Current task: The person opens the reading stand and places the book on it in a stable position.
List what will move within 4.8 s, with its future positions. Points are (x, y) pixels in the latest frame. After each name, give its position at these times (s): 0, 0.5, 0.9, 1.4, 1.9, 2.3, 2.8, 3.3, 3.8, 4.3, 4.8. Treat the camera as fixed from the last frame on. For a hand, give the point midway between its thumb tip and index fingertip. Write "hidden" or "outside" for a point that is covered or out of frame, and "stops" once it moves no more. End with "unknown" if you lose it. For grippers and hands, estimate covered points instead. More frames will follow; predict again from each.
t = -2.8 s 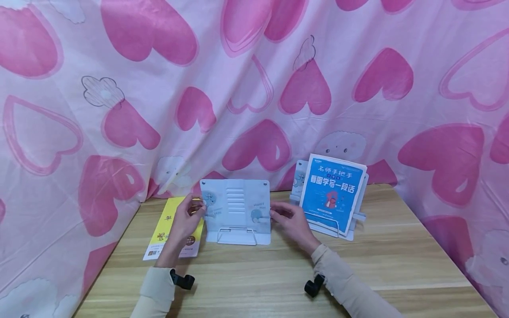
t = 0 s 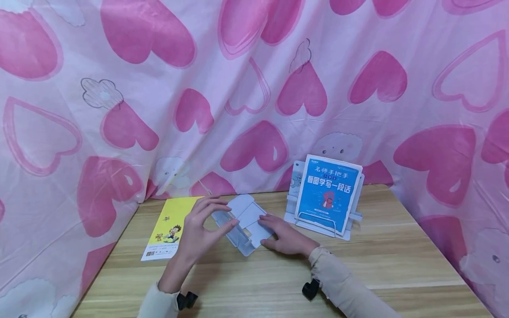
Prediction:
light blue metal reading stand: (239, 224) (238, 225) (233, 218) (230, 213) (233, 213) (235, 214) (236, 214) (240, 216) (244, 215) stops
left hand: (234, 217) (229, 219) (213, 214) (194, 203) (195, 200) (199, 201) (203, 204) (215, 216) (220, 220) (222, 216) (220, 229)
right hand: (260, 232) (257, 234) (255, 241) (249, 251) (245, 243) (245, 238) (246, 238) (242, 234) (243, 232) (232, 252) (242, 260)

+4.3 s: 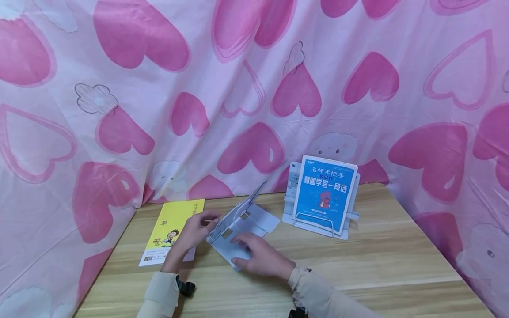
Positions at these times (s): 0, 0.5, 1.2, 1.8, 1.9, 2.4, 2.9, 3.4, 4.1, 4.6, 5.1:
light blue metal reading stand: (240, 219) (242, 219) (245, 216) (246, 214) (246, 213) (244, 213) (243, 213) (240, 209) (234, 206) (237, 204) (237, 203)
left hand: (219, 218) (218, 232) (230, 247) (225, 208) (221, 202) (224, 203) (219, 206) (211, 209) (203, 219) (207, 217) (195, 219)
right hand: (230, 255) (240, 262) (267, 248) (264, 238) (261, 239) (256, 240) (260, 238) (269, 227) (268, 216) (270, 213) (260, 214)

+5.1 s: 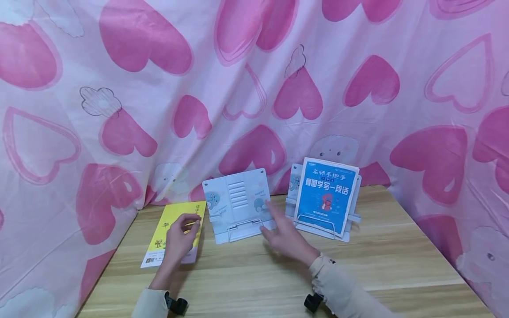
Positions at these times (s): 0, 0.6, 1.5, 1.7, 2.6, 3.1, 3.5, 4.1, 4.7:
yellow book: (174, 232) (174, 232) (178, 232) (178, 231) (167, 209) (182, 194) (209, 187) (239, 174) (237, 178)
left hand: (197, 220) (158, 235) (155, 238) (155, 238) (146, 220) (157, 211) (186, 205) (216, 190) (217, 196)
right hand: (261, 216) (209, 257) (196, 253) (197, 252) (197, 245) (216, 227) (240, 213) (264, 197) (265, 197)

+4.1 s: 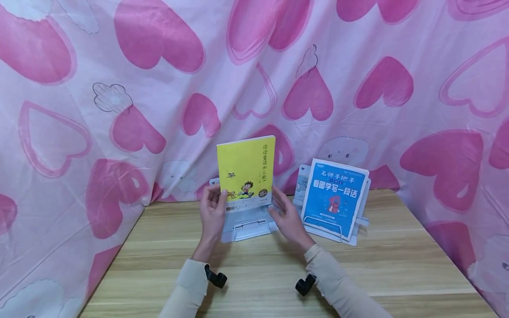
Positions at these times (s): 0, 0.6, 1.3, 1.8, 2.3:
yellow book: (247, 174) (245, 177) (244, 189) (243, 194) (243, 197)
left hand: (224, 189) (224, 194) (224, 204) (224, 210) (222, 210)

